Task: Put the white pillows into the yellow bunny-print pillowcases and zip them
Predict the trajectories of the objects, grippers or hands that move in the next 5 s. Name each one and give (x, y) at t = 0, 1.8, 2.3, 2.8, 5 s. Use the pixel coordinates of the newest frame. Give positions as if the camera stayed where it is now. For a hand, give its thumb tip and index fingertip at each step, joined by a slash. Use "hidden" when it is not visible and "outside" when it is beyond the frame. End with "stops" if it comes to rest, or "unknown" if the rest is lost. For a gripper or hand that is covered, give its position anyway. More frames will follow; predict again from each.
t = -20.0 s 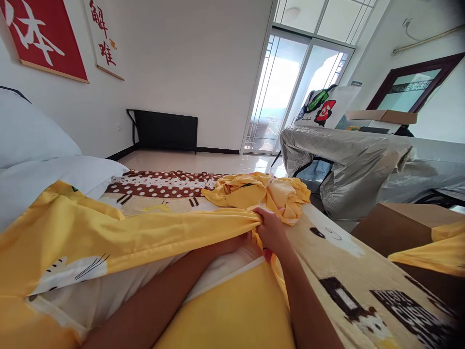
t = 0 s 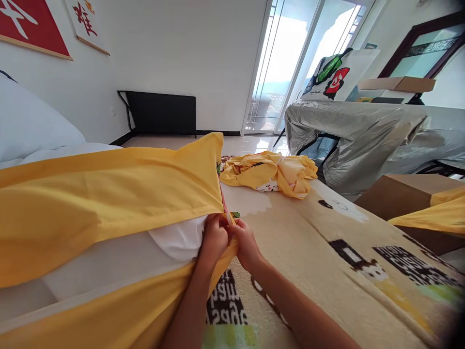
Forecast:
white pillow: (120, 262) (118, 261) (121, 255) (120, 252) (112, 253)
left hand: (225, 229)/(230, 221) (223, 224)/(226, 224) (215, 213)/(219, 212) (214, 215)/(217, 214) (233, 230)/(235, 221)
right hand: (229, 231)/(230, 225) (233, 231)/(228, 221) (234, 228)/(232, 215) (235, 229)/(227, 214) (237, 219)/(234, 218)

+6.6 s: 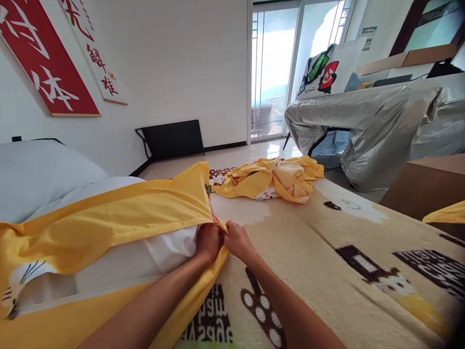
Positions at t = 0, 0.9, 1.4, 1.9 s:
yellow bunny-print pillowcase: (116, 240) (120, 241) (119, 236) (115, 273)
white pillow: (120, 265) (117, 261) (115, 258) (59, 273)
right hand: (228, 235)/(224, 234) (233, 240)/(229, 242) unknown

